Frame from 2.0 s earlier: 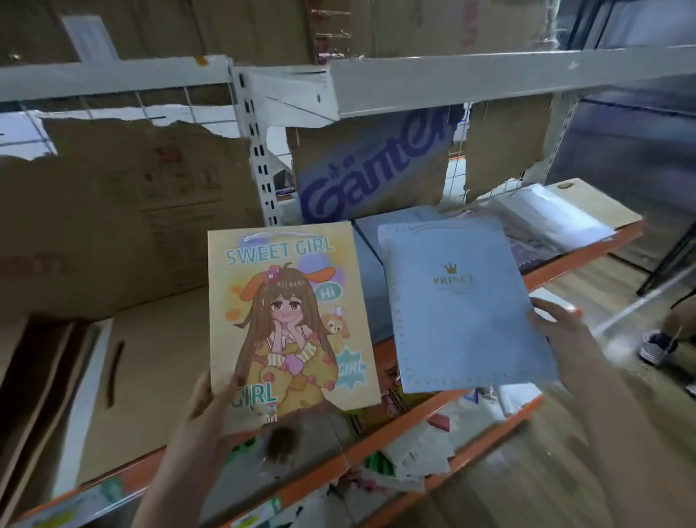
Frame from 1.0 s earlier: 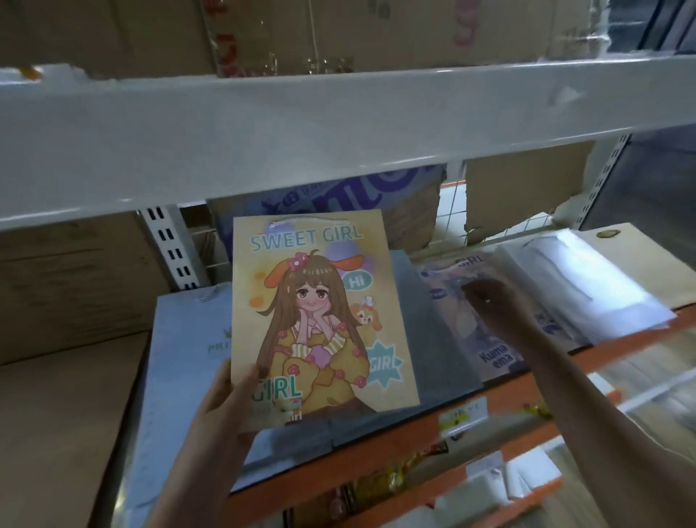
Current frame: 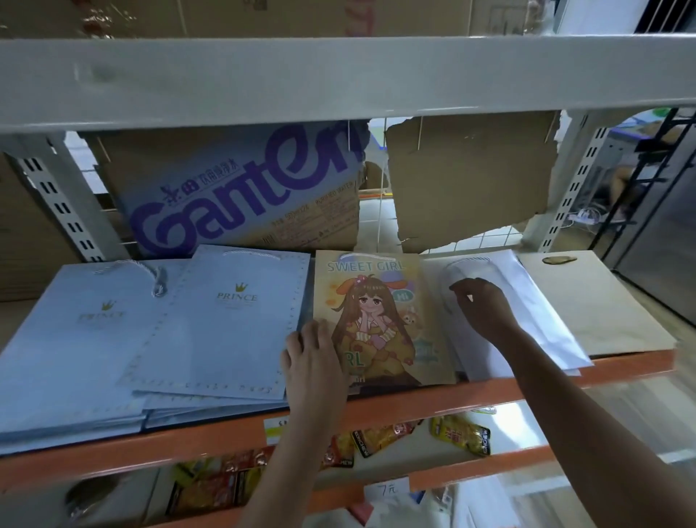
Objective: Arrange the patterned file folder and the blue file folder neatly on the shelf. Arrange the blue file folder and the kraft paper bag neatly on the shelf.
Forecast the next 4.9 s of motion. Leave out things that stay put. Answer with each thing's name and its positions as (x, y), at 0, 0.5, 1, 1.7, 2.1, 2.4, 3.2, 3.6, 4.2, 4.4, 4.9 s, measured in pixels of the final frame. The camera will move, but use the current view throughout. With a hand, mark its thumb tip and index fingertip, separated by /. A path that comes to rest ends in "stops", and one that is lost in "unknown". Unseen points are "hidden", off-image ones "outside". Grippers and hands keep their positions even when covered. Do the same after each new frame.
left hand: (341, 338)/(322, 315) (314, 314)/(305, 300) (38, 373)/(33, 359) outside outside outside outside outside outside outside outside
right hand: (463, 291)/(451, 288) (426, 264)/(418, 260) (190, 293)/(189, 286) outside outside outside outside outside outside outside/(6, 352) outside

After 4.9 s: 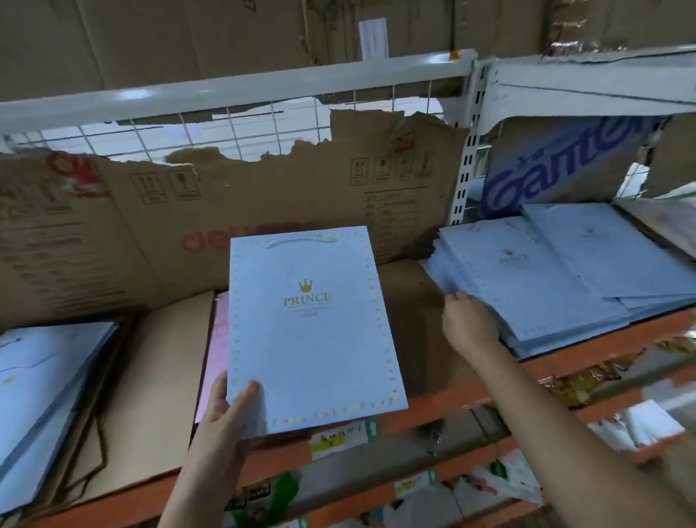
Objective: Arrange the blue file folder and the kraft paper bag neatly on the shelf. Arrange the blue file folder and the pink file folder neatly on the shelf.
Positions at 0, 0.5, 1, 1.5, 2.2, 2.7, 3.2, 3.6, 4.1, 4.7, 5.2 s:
blue Prince paper bag: (312, 330) (453, 289) (522, 270) (533, 274) stops
blue Prince bag with loose rope handle: (38, 386) (38, 386) (38, 386) (38, 386) (38, 386) (38, 386) (38, 386) (26, 397) (76, 389) (311, 341) (520, 297)
pink printed paper bag: (215, 354) (215, 354) (215, 354) (215, 354) (215, 354) (215, 354) (232, 340) (256, 330) (295, 331) (492, 316) outside
left hand: (255, 379)/(256, 357) (403, 317)/(398, 297) (485, 294)/(475, 290) (498, 305)/(461, 298) (244, 369)/(227, 362) outside outside outside outside (255, 397)/(254, 375) (498, 324)/(500, 308)
right hand: (458, 307)/(453, 301) (544, 273)/(539, 267) (606, 265)/(594, 256) (597, 259)/(584, 251) (359, 302)/(347, 294) (222, 355)/(240, 358) (243, 345)/(259, 326) (276, 319)/(285, 314) (319, 326)/(331, 307) (555, 324)/(548, 327) outside

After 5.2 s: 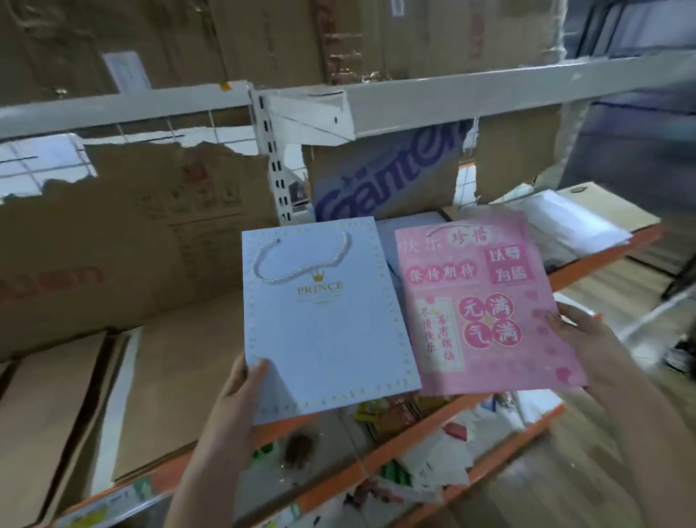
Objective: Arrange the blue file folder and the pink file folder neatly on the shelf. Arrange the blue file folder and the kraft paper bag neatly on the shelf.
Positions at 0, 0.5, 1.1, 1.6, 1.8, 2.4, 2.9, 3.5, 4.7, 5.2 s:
blue Prince bag with loose rope handle: (324, 318) (411, 266) (424, 256) stops
pink printed paper bag: (486, 305) (571, 257) (525, 226) (513, 231) (497, 232) stops
kraft paper bag: (23, 460) (23, 460) (23, 460) (23, 460) (23, 460) (23, 460) (23, 460) (23, 460) outside outside
left hand: (266, 356)/(269, 338) (384, 281)/(383, 269) (410, 265)/(389, 267) (414, 285)/(398, 296) (414, 280)/(393, 286) (303, 392)/(278, 394) outside outside outside outside
right hand: (546, 317)/(533, 307) (611, 262)/(608, 263) (552, 223)/(544, 223) (538, 225)/(531, 228) (539, 219)/(533, 218) (398, 297)/(380, 284) (213, 408)/(200, 396) (76, 402)/(97, 406) (14, 418)/(46, 382) (76, 390)/(97, 357)

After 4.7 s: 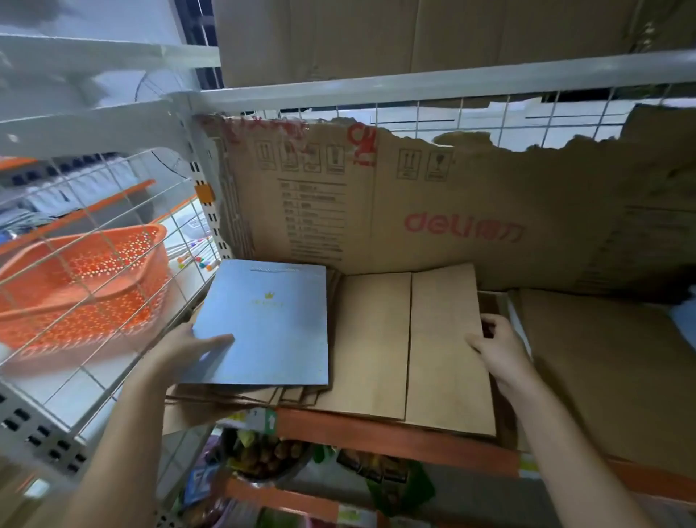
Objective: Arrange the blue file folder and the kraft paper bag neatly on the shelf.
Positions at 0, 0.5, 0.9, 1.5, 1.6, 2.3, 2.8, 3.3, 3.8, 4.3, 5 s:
blue Prince paper bag: (264, 323) (302, 323) (392, 322) (449, 334) (462, 335) (653, 347) outside outside stops
kraft paper bag: (448, 348) (493, 360) (636, 350) (632, 372) (605, 367) stops
left hand: (231, 336)/(219, 337) (250, 336)/(247, 322) (345, 326)/(338, 317) (395, 340)/(400, 328) (410, 340)/(415, 327) (607, 332)/(594, 314) outside outside outside/(672, 311) (406, 343)/(393, 333) (223, 343)/(167, 353)
right hand: (468, 332)/(479, 313) (553, 339)/(557, 314) outside outside outside outside outside outside outside (557, 333)/(539, 319) (442, 335)/(449, 328)

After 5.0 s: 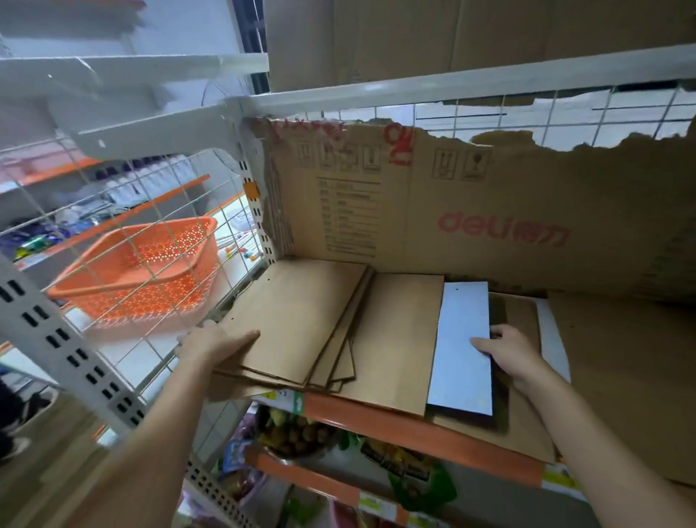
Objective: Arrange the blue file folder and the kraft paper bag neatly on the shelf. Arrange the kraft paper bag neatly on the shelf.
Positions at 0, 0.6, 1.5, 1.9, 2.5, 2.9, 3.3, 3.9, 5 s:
blue Prince bag without handle: (462, 346) (472, 324) (600, 358) outside outside outside outside outside outside
kraft paper bag: (291, 318) (290, 319) (357, 331) (518, 367) (641, 391) (625, 380) stops
left hand: (260, 328)/(212, 333) (230, 323)/(205, 325) (289, 367)/(291, 341) (447, 384)/(441, 358) (602, 394)/(573, 378) (635, 402)/(600, 387) outside outside (497, 518)/(457, 513)
right hand: (470, 337)/(479, 331) (493, 305)/(499, 295) (675, 339)/(672, 326) outside outside outside outside outside (673, 443)/(640, 426)

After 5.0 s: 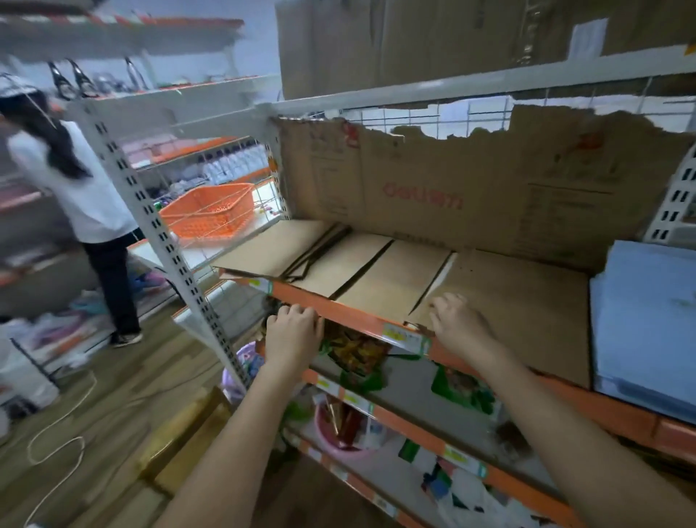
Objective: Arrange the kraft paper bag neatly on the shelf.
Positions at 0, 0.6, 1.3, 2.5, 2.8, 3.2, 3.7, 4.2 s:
kraft paper bag: (272, 247) (272, 247) (282, 253) (340, 248) (397, 266) (482, 297) (471, 291) hidden
kraft paper bag with rope handle: (343, 263) (343, 263) (351, 271) (470, 275) (567, 297) (673, 323) (595, 328) (512, 313)
left hand: (320, 315)/(311, 319) (270, 263)/(266, 268) (257, 255)/(235, 255) (301, 253)/(303, 236) (357, 272)/(358, 253) (441, 288)/(437, 272) (455, 298)/(444, 282) (379, 280)/(380, 275)
right hand: (436, 306)/(434, 304) (365, 265)/(369, 268) (356, 265)/(372, 262) (521, 274)/(528, 259) (634, 293)/(688, 302) outside (678, 326)/(692, 305) (573, 311)/(576, 309)

